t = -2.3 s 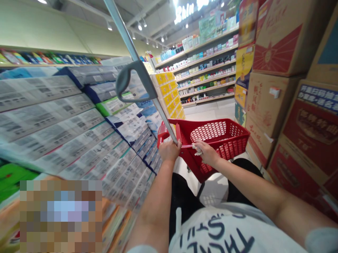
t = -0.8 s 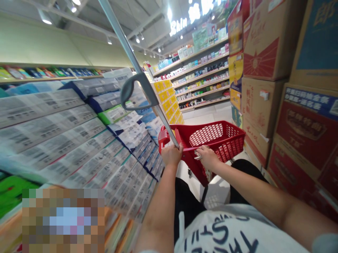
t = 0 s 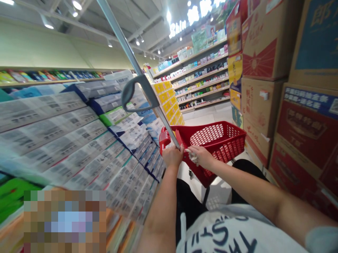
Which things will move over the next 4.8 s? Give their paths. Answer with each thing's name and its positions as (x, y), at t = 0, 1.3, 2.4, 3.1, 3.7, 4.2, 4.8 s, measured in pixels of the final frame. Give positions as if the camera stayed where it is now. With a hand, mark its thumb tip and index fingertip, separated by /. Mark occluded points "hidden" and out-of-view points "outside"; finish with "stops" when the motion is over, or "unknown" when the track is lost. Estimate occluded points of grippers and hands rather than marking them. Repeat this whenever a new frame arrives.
beige cleaning rag: (193, 157) (198, 151) (219, 147) (207, 149) (194, 154) (200, 153) (193, 154)
right hand: (195, 156)/(189, 149) (199, 152)/(199, 153) (222, 149)/(219, 148) (209, 152)/(205, 151) (198, 155)/(193, 152) (203, 154)/(197, 150) (198, 155)/(193, 151)

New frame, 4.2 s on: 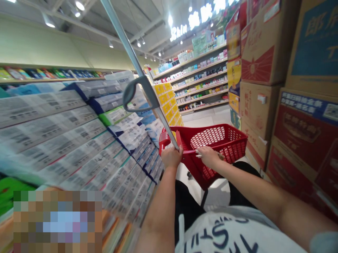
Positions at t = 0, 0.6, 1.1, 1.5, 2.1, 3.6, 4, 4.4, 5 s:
beige cleaning rag: (199, 154) (193, 155) (197, 153) (205, 153) (208, 151) (197, 156) (199, 154) (214, 152) (206, 155)
right hand: (202, 155)/(196, 151) (197, 155)/(192, 152) (199, 154)/(196, 153) (206, 154)/(201, 149) (209, 151)/(206, 151) (201, 156)/(195, 150) (203, 155)/(198, 151) (217, 154)/(210, 146) (210, 163)/(202, 153)

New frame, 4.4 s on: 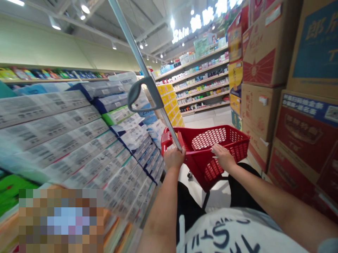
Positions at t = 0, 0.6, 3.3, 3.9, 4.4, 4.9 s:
beige cleaning rag: (215, 153) (207, 156) (204, 168) (204, 170) (208, 164) (208, 163)
right hand: (219, 155)/(211, 147) (211, 164)/(203, 154) (208, 174)/(203, 171) (207, 175)/(203, 171) (212, 167)/(207, 164) (212, 166)/(207, 164)

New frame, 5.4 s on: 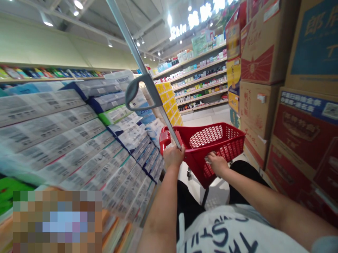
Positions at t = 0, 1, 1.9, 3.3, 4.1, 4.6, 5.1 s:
beige cleaning rag: (209, 159) (212, 157) (207, 163) (204, 172) (204, 171) stops
right hand: (211, 163)/(208, 160) (214, 160)/(210, 156) (210, 168)/(206, 164) (209, 176)/(202, 173) (208, 176)/(202, 173) stops

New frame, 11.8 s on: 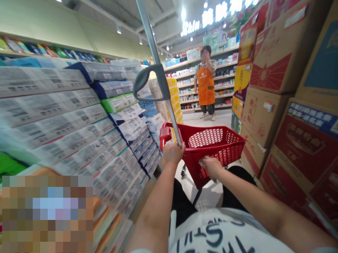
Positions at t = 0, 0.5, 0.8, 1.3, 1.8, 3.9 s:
beige cleaning rag: (204, 163) (200, 162) (194, 159) (194, 162) (200, 162) (196, 159)
left hand: (183, 144)/(178, 147) (182, 144)/(178, 147) (183, 144)/(178, 147) (183, 143)/(179, 146) (182, 143)/(178, 145) (169, 140)/(167, 141)
right hand: (204, 165)/(201, 164) (202, 159)/(195, 153) (199, 155)/(191, 148) (195, 153)/(190, 148) (193, 147)/(194, 150) (195, 148)/(196, 149)

